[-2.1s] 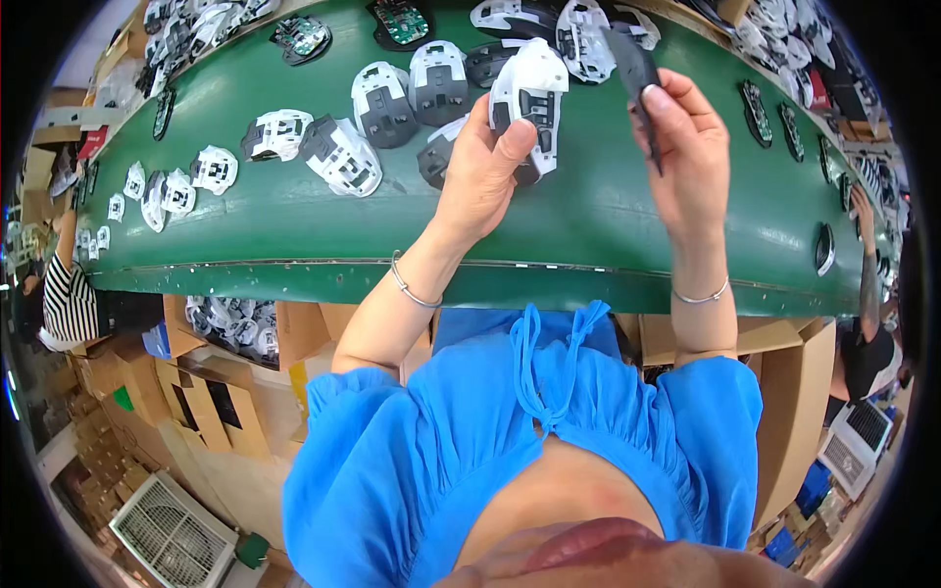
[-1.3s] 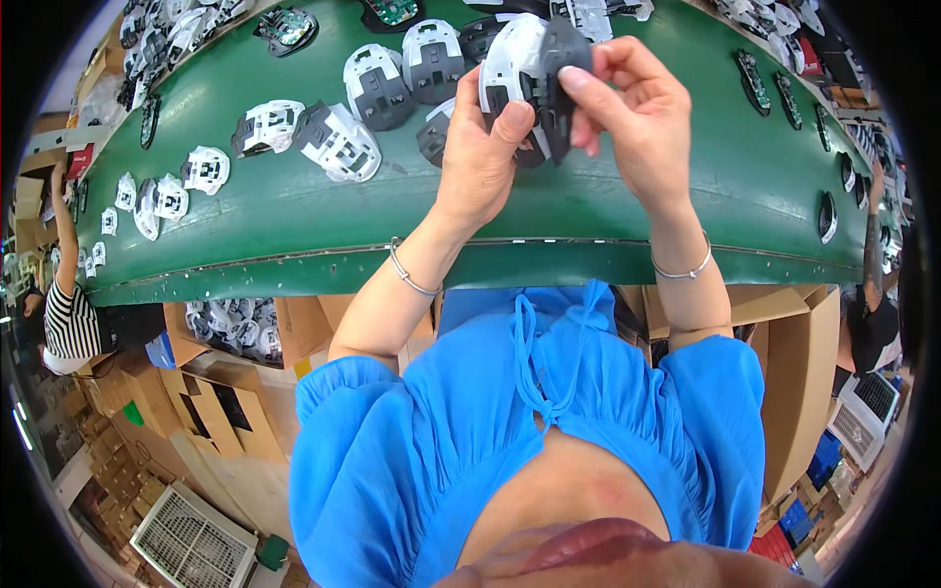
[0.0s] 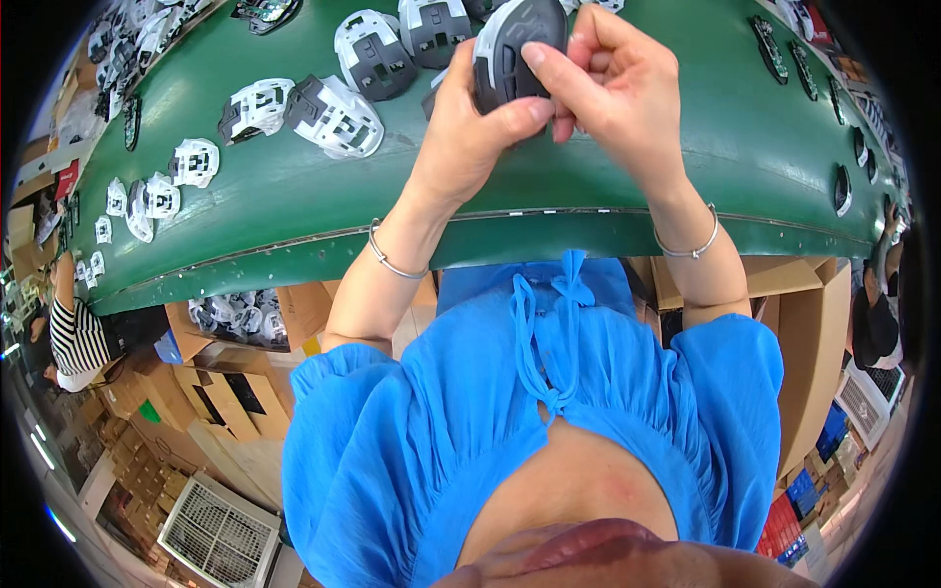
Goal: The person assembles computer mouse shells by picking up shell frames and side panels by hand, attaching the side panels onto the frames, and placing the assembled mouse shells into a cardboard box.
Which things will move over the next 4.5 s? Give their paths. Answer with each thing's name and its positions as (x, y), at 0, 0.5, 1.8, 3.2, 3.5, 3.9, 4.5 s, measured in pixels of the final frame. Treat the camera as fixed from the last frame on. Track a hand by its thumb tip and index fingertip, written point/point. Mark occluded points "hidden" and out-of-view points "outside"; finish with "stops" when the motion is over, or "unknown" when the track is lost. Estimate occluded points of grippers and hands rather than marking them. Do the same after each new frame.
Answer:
white and black mouse shell frame: (507, 59) (545, 102) (543, 156) (832, 200) stops
black side panel: (532, 47) (598, 132) (567, 187) hidden hidden hidden hidden
white and black mouse shell frame: (444, 92) (444, 92) (444, 92) hidden (435, 81) (467, 11) (468, 33)
left hand: (549, 106)/(540, 58) (557, 175)/(543, 53) (535, 203)/(531, 127) (536, 72)/(550, 3) (455, 104)/(476, 29) (488, 57)/outside (486, 38)/(460, 11)
right hand: (536, 45)/(576, 67) (590, 148)/(571, 36) (587, 201)/(583, 127) (653, 9)/outside outside outside (539, 10)/outside

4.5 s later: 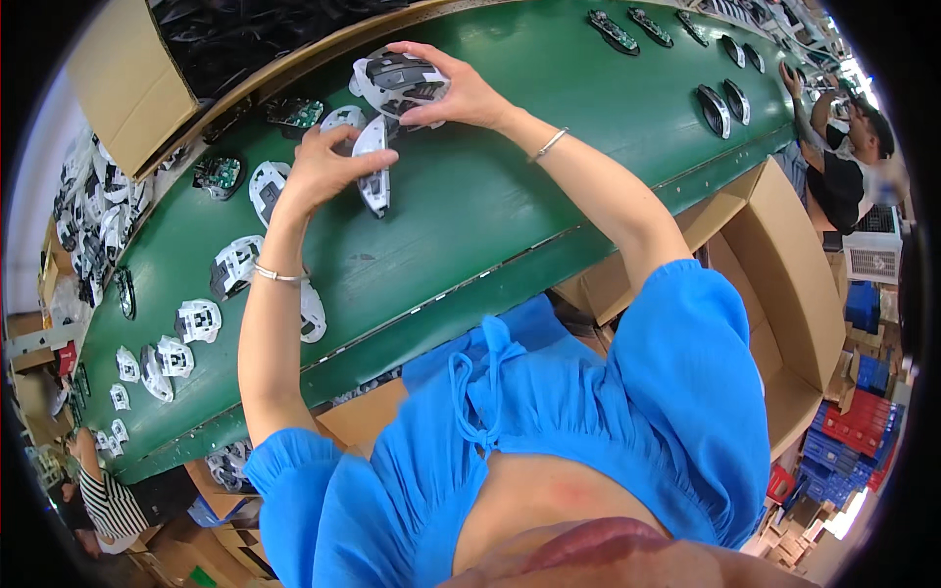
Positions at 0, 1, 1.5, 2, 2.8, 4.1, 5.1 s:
white and black mouse shell frame: (373, 165) (367, 264) (355, 453) hidden hidden hidden hidden
bunch of white and black mouse shells: (400, 81) (392, 161) (361, 420) hidden hidden hidden hidden
white and black mouse shell frame: (309, 312) (309, 312) (309, 312) (309, 312) (316, 281) (361, 441) hidden
white and black mouse shell frame: (381, 77) (381, 77) (381, 77) (381, 77) (412, 81) (339, 473) hidden
left hand: (384, 165)/(360, 150) (398, 283)/(351, 232) (327, 457)/(333, 444) (313, 429)/(315, 429) (339, 295)/(292, 274) (336, 457)/(350, 424) (351, 468)/(340, 428)
right hand: (407, 128)/(392, 51) (407, 218)/(420, 120) (381, 434)/(343, 402) (395, 450)/(360, 438) (421, 102)/(439, 61) (379, 466)/(325, 447) (406, 443)/(371, 425)

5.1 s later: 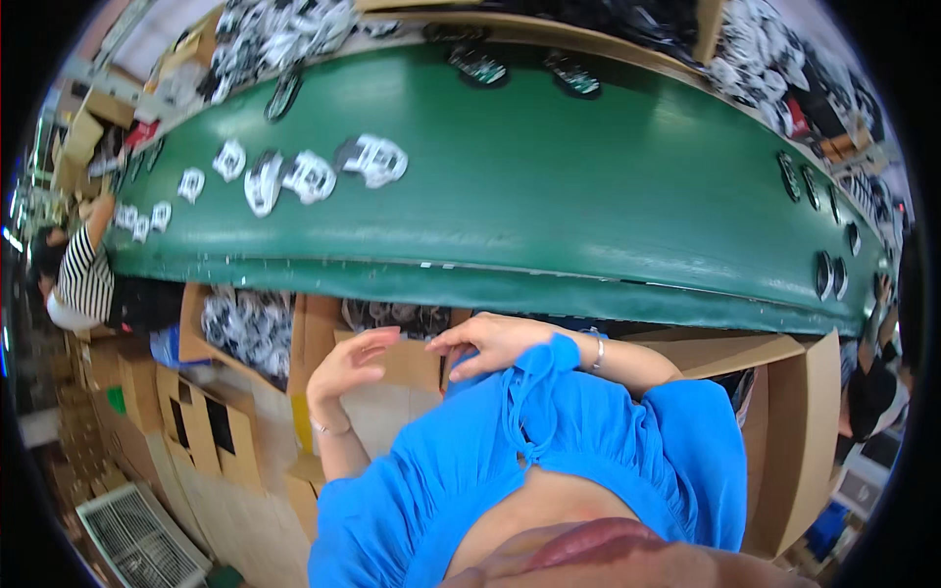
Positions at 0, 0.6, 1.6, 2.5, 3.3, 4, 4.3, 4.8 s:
white and black mouse shell frame: (373, 159) (373, 159) (387, 152) (508, 149) (519, 157) (546, 145) (549, 160) (559, 210)
black side panel: hidden hidden hidden (544, 138) (554, 155) (583, 144) (582, 174) (582, 228)
left hand: (383, 374)/(394, 335) (613, 196)/(616, 174) (397, 126)/(354, 141) (495, 115)/(487, 110) (514, 127)/(505, 108) (571, 197)/(531, 123) (549, 220)/(527, 135) (533, 267)/(538, 177)
right hand: (459, 379)/(432, 347) (658, 105)/(648, 91) outside (559, 140)/(553, 121) (561, 150)/(555, 130) (599, 151)/(593, 123) (587, 156)/(590, 111) (610, 224)/(564, 136)

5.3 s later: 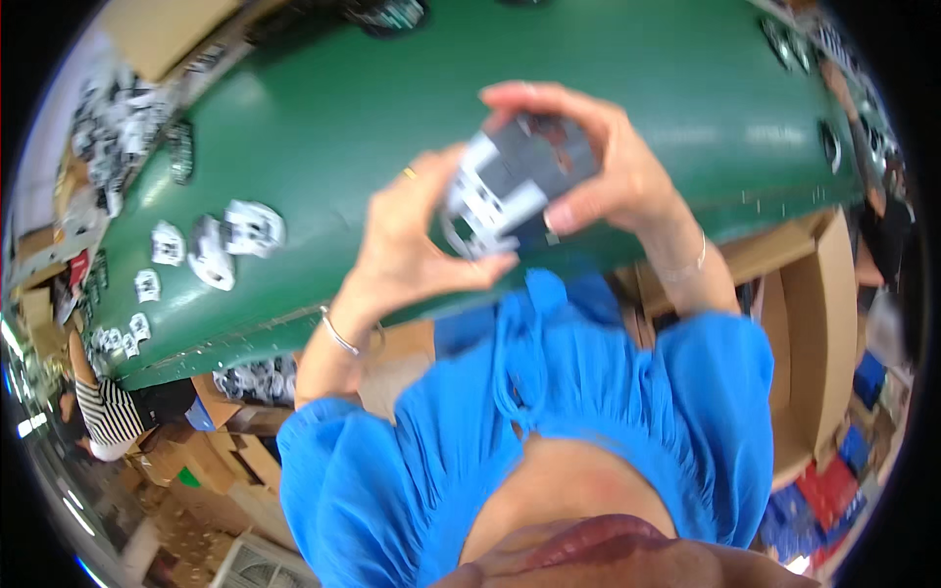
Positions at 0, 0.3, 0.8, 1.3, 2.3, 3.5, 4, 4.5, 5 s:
white and black mouse shell frame: (515, 182) (450, 190) (250, 165) (299, 179) (256, 205) (351, 206) (335, 214) (339, 180) (354, 220)
black side panel: hidden hidden hidden hidden outside (402, 167) (366, 176) (385, 153) (416, 227)
left hand: (501, 256)/(481, 149) (486, 233)/(451, 151) (306, 150)/(359, 112) (339, 170)/(368, 128) (283, 164)/(341, 103) (313, 136)/(407, 113) (324, 228)/(370, 156) (412, 214)/(384, 135) (418, 258)/(359, 166)
right hand: (551, 228)/(495, 101) (507, 238)/(448, 98) (380, 188)/(291, 182) outside (440, 0)/(452, 5) (406, 161)/(419, 137) (370, 175)/(394, 156) (375, 190)/(369, 110) (380, 245)/(353, 141)

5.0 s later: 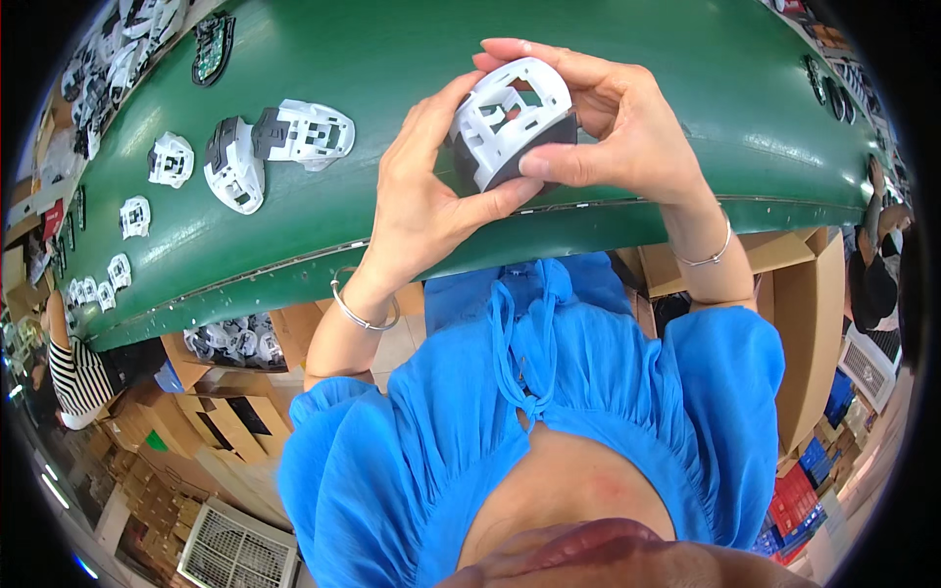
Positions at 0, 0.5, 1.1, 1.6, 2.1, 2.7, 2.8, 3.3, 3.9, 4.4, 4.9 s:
white and black mouse shell frame: (512, 125) (495, 104) (500, 72) (495, 105) (505, 115) (797, 123) stops
black side panel: (547, 153) (522, 128) (533, 80) (512, 120) hidden hidden hidden hidden hidden hidden hidden
white and black mouse shell frame: (304, 134) (304, 134) (304, 134) (304, 134) (304, 134) (283, 120) (303, 120) (328, 130) (341, 110) (408, 70) (377, 93)
left hand: (525, 188)/(478, 80) (525, 167)/(483, 80) (501, 151)/(466, 65) (483, 161)/(459, 103) (487, 174)/(474, 89) (364, 122)/(337, 99) (364, 152)/(354, 125) (334, 121)/(278, 121) (357, 120)/(298, 90) (348, 55)/(399, 32) (345, 78)/(356, 54)
right hand: (530, 160)/(496, 51) (520, 107)/(493, 55) (512, 107)/outside (520, 134)/(509, 91) (528, 147)/(507, 90) (737, 60)/(763, 45) outside unknown

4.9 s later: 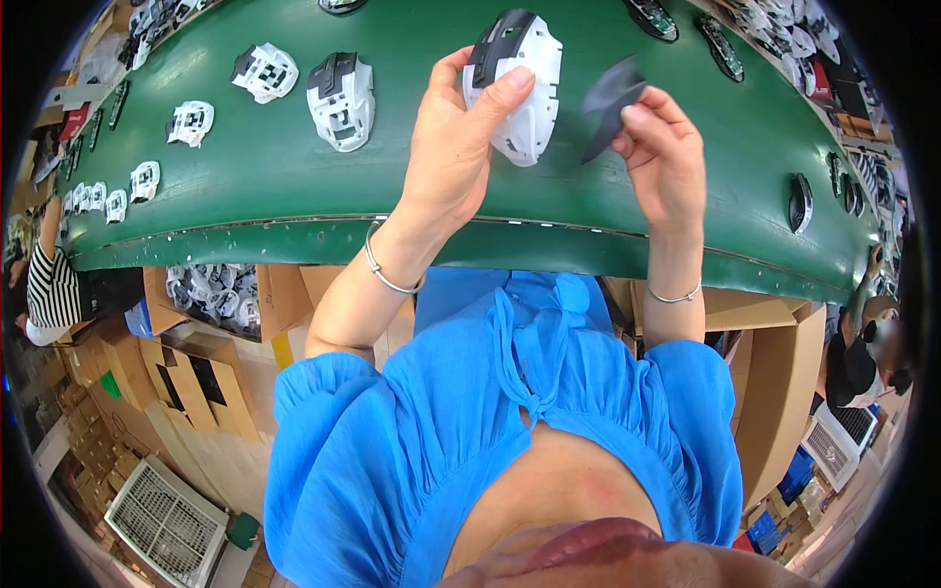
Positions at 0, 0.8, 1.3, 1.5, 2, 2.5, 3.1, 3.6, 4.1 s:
white and black mouse shell frame: (515, 88) (494, 95) (524, 75) (533, 77) (561, 102) (554, 85) (571, 74) (559, 77) (524, 81)
black side panel: (612, 106) (550, 89) (568, 76) (582, 84) (594, 135) (600, 116) (625, 104) (601, 100) (568, 68)
left hand: (512, 66)/(502, 50) (528, 64)/(499, 47) (574, 132)/(526, 24) (570, 139)/(532, 32) (555, 161)/(535, 42) (551, 177)/(525, 35) (561, 145)/(534, 31) (546, 142)/(525, 67) (548, 141)/(526, 95)
right hand: (632, 110)/(629, 90) (564, 92)/(565, 51) (584, 86)/(583, 42) (572, 103)/(582, 38) (585, 152)/(559, 46) (624, 116)/(588, 2) (624, 111)/(609, 39) (573, 101)/(576, 5) (552, 96)/(542, 35)

